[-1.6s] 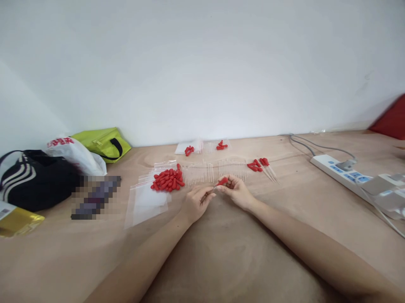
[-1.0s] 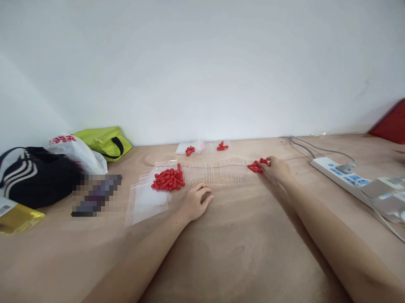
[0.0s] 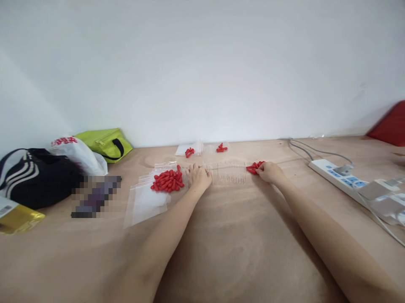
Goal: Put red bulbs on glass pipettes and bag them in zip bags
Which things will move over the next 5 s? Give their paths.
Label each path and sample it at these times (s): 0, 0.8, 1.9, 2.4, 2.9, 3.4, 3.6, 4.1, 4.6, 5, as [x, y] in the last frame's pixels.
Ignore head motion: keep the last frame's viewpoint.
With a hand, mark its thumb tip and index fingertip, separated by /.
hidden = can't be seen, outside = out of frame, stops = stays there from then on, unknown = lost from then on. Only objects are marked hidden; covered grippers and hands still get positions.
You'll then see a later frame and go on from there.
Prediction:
red rubber bulb: [252, 171] [223, 186] [223, 190] [223, 192] [222, 196] [223, 197] [222, 196] [224, 178] [264, 161] hidden
glass pipette: [200, 169] [211, 189] [213, 190] [213, 193] [214, 196] [214, 196] [214, 197] [214, 187] [269, 174] hidden
left hand: [209, 172]/[206, 174] [208, 190]/[208, 192] [207, 194]/[214, 191] [207, 195]/[215, 194] [206, 197]/[213, 197] [210, 197]/[216, 198] [211, 197]/[216, 198] [213, 195]/[211, 182] [211, 196]/[213, 193] [211, 196]/[213, 195]
right hand: [258, 171]/[259, 177] [226, 190]/[218, 186] [221, 193]/[218, 193] [221, 195]/[219, 196] [220, 200]/[218, 199] [219, 200]/[219, 200] [218, 199]/[218, 199] [221, 181]/[221, 180] [260, 164]/[264, 165] [255, 165]/[258, 166]

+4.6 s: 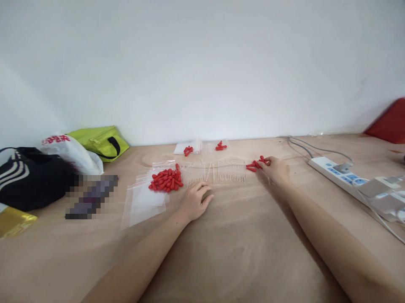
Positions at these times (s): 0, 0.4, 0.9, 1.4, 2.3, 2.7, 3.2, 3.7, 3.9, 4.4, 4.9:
red rubber bulb: [251, 168] [251, 168] [253, 167] [233, 176] [224, 189] [224, 190] [223, 192] [223, 194] [223, 195] [222, 187] [258, 155]
glass pipette: hidden hidden hidden [204, 168] [211, 189] [212, 190] [213, 192] [214, 195] [214, 196] [212, 191] [264, 172]
left hand: [211, 196]/[213, 192] [211, 196]/[213, 194] [210, 175]/[208, 176] [213, 170]/[209, 170] [204, 191]/[209, 190] [206, 192]/[212, 191] [207, 195]/[215, 194] [208, 196]/[216, 194] [209, 197]/[218, 196] [211, 193]/[215, 191] [210, 195]/[212, 182]
right hand: [260, 163]/[263, 163] [255, 163]/[258, 165] [254, 167]/[257, 170] [231, 178]/[229, 176] [221, 193]/[220, 193] [221, 192]/[216, 191] [220, 195]/[216, 196] [219, 198]/[217, 198] [218, 199]/[217, 200] [218, 192]/[214, 186] [256, 158]/[255, 154]

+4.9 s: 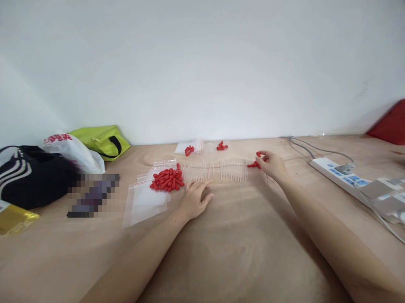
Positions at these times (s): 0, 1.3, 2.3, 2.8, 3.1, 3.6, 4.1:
red rubber bulb: [251, 166] [229, 182] [225, 186] [224, 188] [225, 191] stops
glass pipette: hidden [200, 170] [212, 187] [213, 189] [214, 191] stops
left hand: [210, 195]/[213, 182] [209, 174]/[209, 172] [202, 190]/[205, 190] [205, 191]/[210, 191] [205, 193]/[212, 192] [206, 195]/[214, 196] [210, 195]/[215, 196]
right hand: [257, 158]/[256, 154] [230, 184]/[229, 183] [224, 189]/[220, 187] [222, 191]/[216, 189] [223, 192]/[218, 192] [220, 199]/[218, 198] [220, 196]/[217, 195]

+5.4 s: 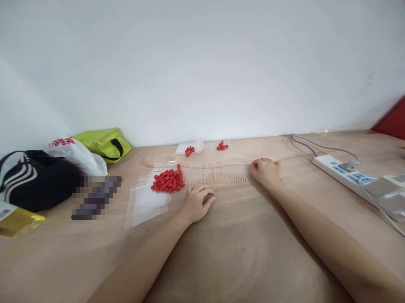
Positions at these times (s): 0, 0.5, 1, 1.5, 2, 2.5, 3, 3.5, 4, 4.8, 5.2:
red rubber bulb: hidden hidden [173, 172] [211, 190] [208, 189] [211, 192] [212, 197] [212, 202] [237, 165] [246, 163] [250, 164]
glass pipette: hidden hidden [245, 169] [222, 189] [222, 188] [220, 191] [221, 196] [220, 201] [245, 172] hidden hidden
left hand: [214, 198]/[214, 197] [188, 179]/[187, 177] [180, 176]/[182, 174] [208, 189]/[213, 186] [210, 191]/[207, 191] [212, 193]/[216, 194] [214, 198]/[216, 199] [218, 204]/[217, 205] [201, 187]/[201, 179] [187, 183]/[181, 184] [188, 182]/[185, 183]
right hand: [253, 166]/[255, 167] [249, 169]/[251, 170] [247, 166]/[248, 167] [234, 194]/[222, 189] [228, 190]/[225, 191] [226, 192]/[219, 193] [227, 196]/[223, 198] [223, 199]/[222, 205] [245, 178]/[241, 173] [234, 169]/[238, 173] [236, 167]/[239, 170]

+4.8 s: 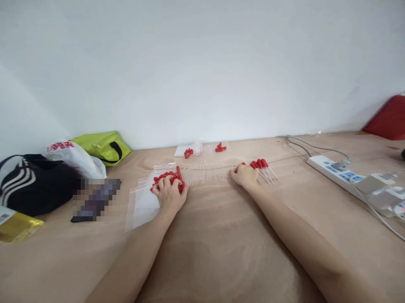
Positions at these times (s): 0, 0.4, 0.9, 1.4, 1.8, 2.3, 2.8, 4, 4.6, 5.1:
red rubber bulb: hidden [186, 182] [210, 191] [210, 194] [210, 197] [211, 199] [212, 200] [233, 165] stops
glass pipette: hidden [232, 172] [222, 189] [219, 194] [219, 196] [219, 198] [219, 200] hidden [242, 174] [242, 174]
red rubber bulb: hidden hidden hidden hidden hidden hidden hidden hidden [172, 174] [211, 195]
glass pipette: hidden hidden hidden hidden hidden hidden hidden hidden [232, 177] [225, 193]
left hand: [187, 185]/[181, 186] [187, 183]/[185, 185] [208, 192]/[212, 192] [211, 194]/[212, 197] [212, 196]/[213, 199] [215, 199]/[213, 202] [215, 200]/[214, 202] [188, 183]/[183, 186] [180, 181]/[177, 183] [207, 198]/[209, 197]
right hand: [233, 170]/[236, 174] [234, 168]/[237, 171] [227, 192]/[225, 193] [223, 195]/[221, 196] [224, 195]/[220, 196] [223, 197]/[221, 200] [219, 198]/[218, 204] [234, 172]/[237, 174] [236, 178]/[238, 181] [231, 192]/[233, 194]

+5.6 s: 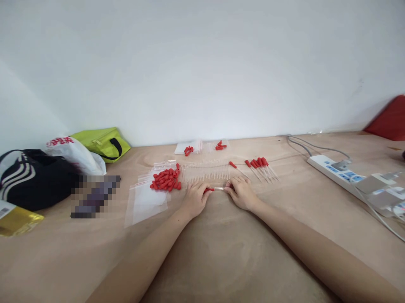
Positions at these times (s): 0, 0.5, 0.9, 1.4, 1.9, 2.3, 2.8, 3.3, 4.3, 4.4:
red rubber bulb: [232, 164] [232, 164] [232, 164] [232, 164] [232, 164] [232, 164] [235, 164] [241, 162] stops
red rubber bulb: [209, 189] [210, 189] [212, 194] [212, 195] [213, 197] [212, 188] [229, 174] [244, 163] stops
glass pipette: [221, 189] [221, 189] [221, 193] [221, 195] [220, 196] [221, 190] hidden hidden [252, 174] [252, 174]
red rubber bulb: hidden hidden hidden hidden hidden hidden hidden hidden [204, 180] [208, 189]
left hand: [211, 191]/[211, 192] [210, 191]/[213, 192] [212, 193]/[214, 197] [214, 196]/[215, 199] [215, 197]/[215, 201] [209, 190]/[211, 185] [208, 191]/[210, 192] [185, 179]/[181, 178] [199, 183]/[199, 184] [204, 191]/[204, 192]
right hand: [226, 188]/[227, 189] [224, 191]/[226, 192] [223, 192]/[225, 194] [225, 193]/[224, 196] [220, 194]/[221, 200] [224, 190]/[223, 192] [244, 170]/[246, 173] [235, 172]/[238, 172] [230, 182]/[231, 183] [232, 187]/[234, 189]

